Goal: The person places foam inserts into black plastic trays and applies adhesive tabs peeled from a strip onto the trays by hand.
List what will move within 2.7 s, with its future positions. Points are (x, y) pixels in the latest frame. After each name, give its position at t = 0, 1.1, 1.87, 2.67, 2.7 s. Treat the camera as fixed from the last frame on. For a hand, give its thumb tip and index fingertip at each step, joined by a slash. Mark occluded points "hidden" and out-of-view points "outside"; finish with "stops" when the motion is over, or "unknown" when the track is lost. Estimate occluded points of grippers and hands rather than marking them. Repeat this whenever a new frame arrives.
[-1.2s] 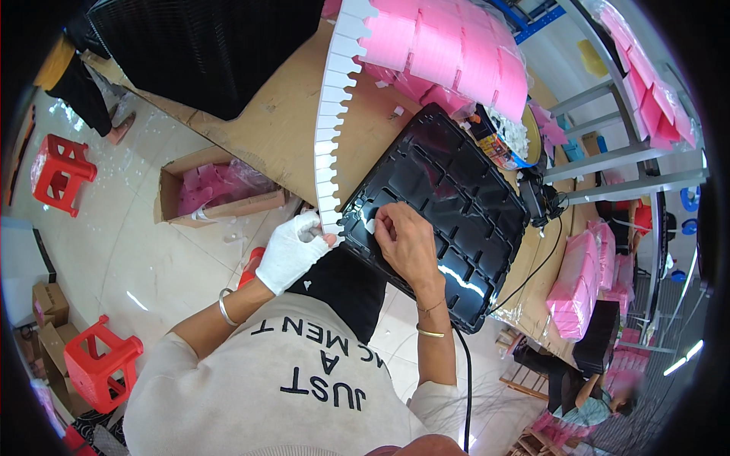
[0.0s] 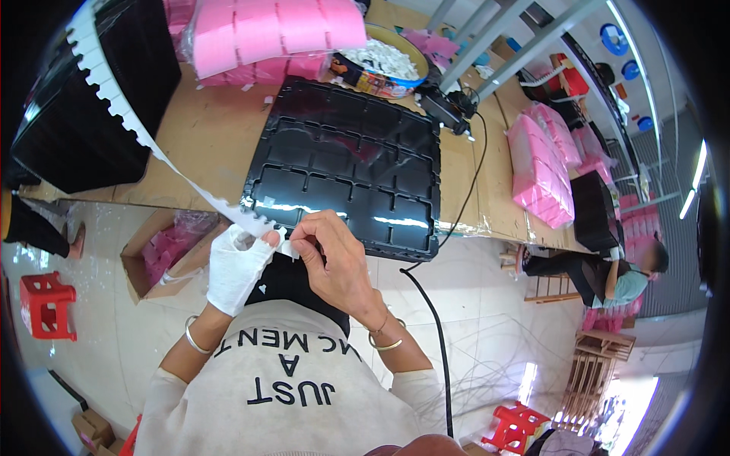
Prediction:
long white notched adhesive strip: (148, 142) (201, 157) (132, 163) (165, 142) (165, 139)
small white adhesive tab: (289, 247) (325, 248) (415, 233) stops
left hand: (273, 236)/(271, 231) (284, 230)/(281, 223) (250, 252)/(243, 244) (271, 232)/(266, 226) (272, 232)/(266, 226)
right hand: (297, 240)/(302, 237) (333, 234)/(339, 236) (428, 226)/(425, 222) (419, 233)/(420, 230) (421, 233)/(422, 230)

